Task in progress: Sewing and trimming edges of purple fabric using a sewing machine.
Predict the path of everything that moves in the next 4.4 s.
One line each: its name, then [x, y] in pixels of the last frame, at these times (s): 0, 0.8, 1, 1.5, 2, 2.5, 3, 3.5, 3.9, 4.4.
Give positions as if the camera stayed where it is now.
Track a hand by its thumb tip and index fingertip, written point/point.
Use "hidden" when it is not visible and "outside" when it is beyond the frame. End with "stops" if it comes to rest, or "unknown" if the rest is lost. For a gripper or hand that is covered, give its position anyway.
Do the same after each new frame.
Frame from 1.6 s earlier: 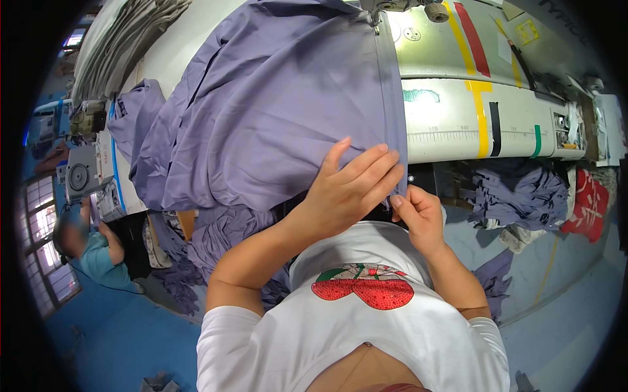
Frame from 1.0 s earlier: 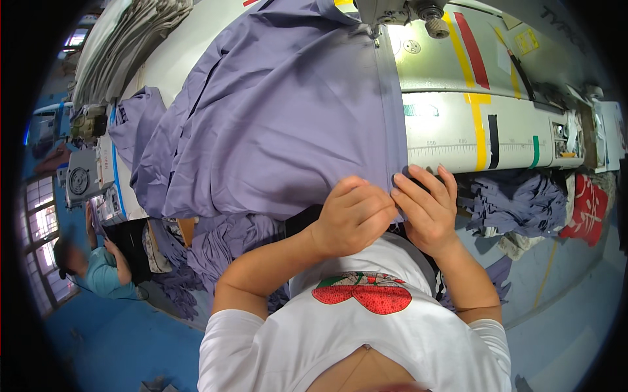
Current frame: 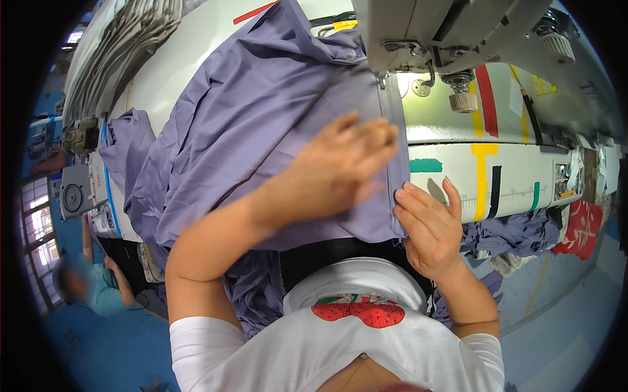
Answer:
purple zippered garment: [260, 137] [246, 119] [245, 116] [245, 114] [242, 106] [237, 96] [233, 87] [233, 91] [235, 91] [229, 92]
left hand: [369, 178]/[394, 142] [366, 174]/[392, 136] [366, 168]/[389, 134] [369, 184]/[393, 152] [368, 160]/[388, 125] [360, 144]/[382, 106] [358, 136]/[378, 104] [339, 138]/[361, 115] [359, 129]/[381, 106] [356, 119]/[370, 94]
right hand: [405, 223]/[401, 211] [403, 183]/[400, 168] [400, 174]/[397, 160] [403, 183]/[401, 164] [396, 170]/[400, 144] [386, 164]/[394, 124] [382, 161]/[391, 117] [383, 160]/[390, 121] [384, 160]/[395, 119] [383, 158]/[397, 120]

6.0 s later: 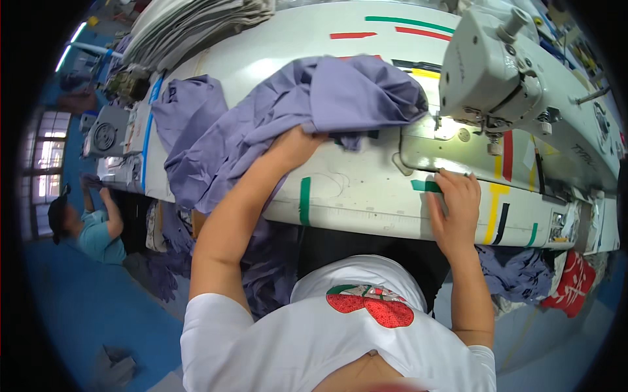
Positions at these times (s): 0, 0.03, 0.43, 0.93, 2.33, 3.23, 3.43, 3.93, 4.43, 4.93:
purple zippered garment: [270, 118] [260, 124] [255, 166] [229, 185] [285, 194] [280, 203] [299, 203] [315, 202] [318, 202] [321, 207]
left hand: [329, 132]/[328, 121] [315, 140]/[316, 131] [333, 170]/[338, 139] [123, 179]/[124, 163] [203, 150]/[206, 150] [291, 173]/[292, 169] [300, 173]/[293, 168] [299, 171]/[282, 157] [290, 167]/[271, 156] [322, 178]/[322, 170]
right hand: [427, 193]/[434, 170] [424, 199]/[430, 176] [384, 177]/[377, 160] [321, 162]/[352, 99] [472, 225]/[467, 210] [472, 226]/[467, 212] [474, 228]/[468, 213] [467, 229]/[461, 215] [451, 244]/[446, 224] [450, 243]/[444, 223]

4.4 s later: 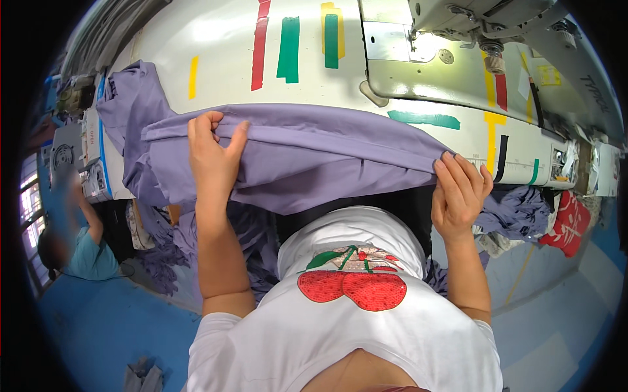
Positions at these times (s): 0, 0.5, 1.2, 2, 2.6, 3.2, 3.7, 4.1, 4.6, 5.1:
purple zippered garment: [280, 157] [287, 162] [294, 163] [239, 165] [240, 160] [239, 161] [283, 153] [252, 151] [230, 169] [184, 162]
left hand: [243, 124]/[219, 118] [278, 128]/[276, 119] [269, 90]/[267, 94] [218, 124]/[211, 121] [211, 114]/[213, 118] [214, 114]/[208, 111] [202, 120]/[200, 114] [215, 114]/[210, 110] [210, 128]/[206, 125] [217, 121]/[212, 120]
right hand: [446, 185]/[437, 163] [444, 184]/[435, 162] [444, 183]/[435, 162] [449, 180]/[442, 161] [450, 180]/[445, 160] [492, 177]/[501, 158] [558, 162]/[561, 157] [576, 144]/[575, 142] [566, 143]/[566, 144] [272, 143]/[279, 119]

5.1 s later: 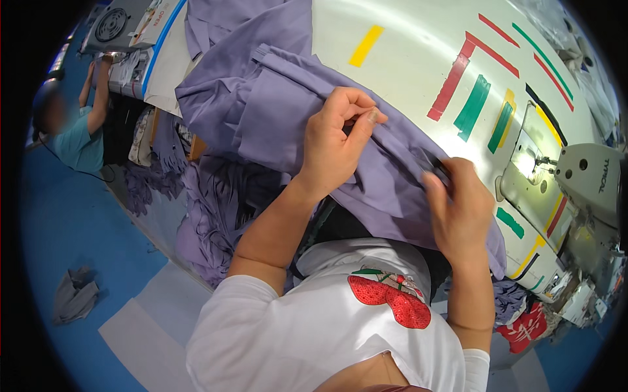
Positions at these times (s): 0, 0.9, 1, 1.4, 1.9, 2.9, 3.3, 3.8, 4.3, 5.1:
purple zippered garment: [299, 122] [340, 149] [340, 149] [310, 132] stops
black thread snips: [439, 169] [486, 166] [473, 204] [418, 221] [420, 222] [433, 211] [420, 197] [461, 206] [446, 210] [451, 206]
left hand: [373, 111]/[368, 105] [334, 105]/[333, 105] [364, 138]/[366, 133] [390, 190]/[391, 183] [396, 162]/[392, 166] [388, 173]/[374, 166] [403, 188]/[381, 175] [414, 188]/[401, 169] [412, 180]/[413, 164] [414, 187]/[414, 171]
right hand: [422, 177]/[443, 163] [458, 154]/[479, 154] [448, 193]/[469, 184] [428, 225]/[430, 217] [423, 232]/[420, 214] [425, 213]/[427, 199] [415, 198]/[420, 188] [439, 196]/[436, 201] [431, 218]/[446, 207] [439, 208]/[445, 204]

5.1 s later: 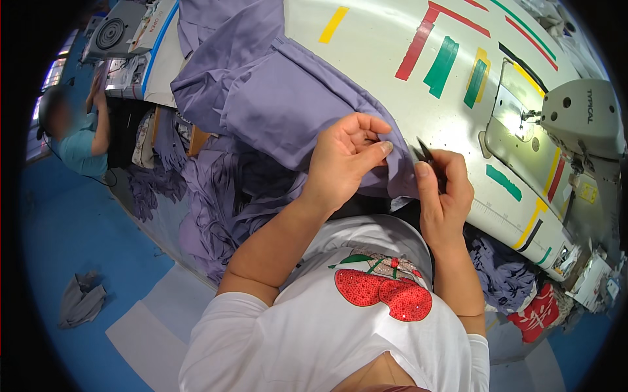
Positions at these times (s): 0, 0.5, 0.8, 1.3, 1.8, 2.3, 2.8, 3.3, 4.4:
black thread snips: [430, 161] [416, 161] [414, 158] [428, 164] [440, 174] [439, 168] [437, 165] [437, 168] [422, 163]
left hand: [389, 145]/[387, 130] [388, 147]/[385, 128] [389, 149]/[385, 131] [383, 154]/[382, 128] [389, 160]/[377, 116] [388, 161]/[377, 118] [387, 161]/[376, 116] [387, 156]/[371, 109] [388, 154]/[370, 109]
right hand: [417, 162]/[425, 161] [403, 164]/[417, 160] [403, 159]/[415, 155] [406, 160]/[419, 152] [421, 171]/[434, 162] [416, 166]/[423, 151] [418, 157]/[422, 151] [417, 159]/[421, 151] [409, 166]/[422, 152]

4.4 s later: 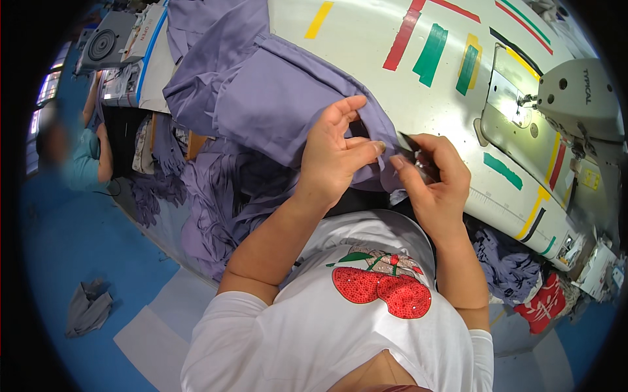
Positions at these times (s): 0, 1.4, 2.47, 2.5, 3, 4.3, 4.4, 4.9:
purple zippered garment: [270, 98] [272, 94] [258, 98] [259, 97] [259, 96] [324, 75] [324, 74] [317, 82]
black thread snips: [416, 154] [386, 154] [536, 154] [544, 157] stops
left hand: [380, 147]/[360, 102] [379, 143]/[357, 98] [347, 130]/[341, 98] [347, 129]/[342, 96] [325, 81]/[328, 60] [407, 137]/[391, 96] [404, 117]/[381, 69] [393, 138]/[402, 113]
right hand: [402, 158]/[415, 143] [401, 158]/[400, 142] [516, 168]/[538, 159] [513, 170]/[537, 159] [376, 211]/[384, 196] [416, 194]/[421, 177] [404, 201]/[409, 188] [546, 172]/[553, 159]

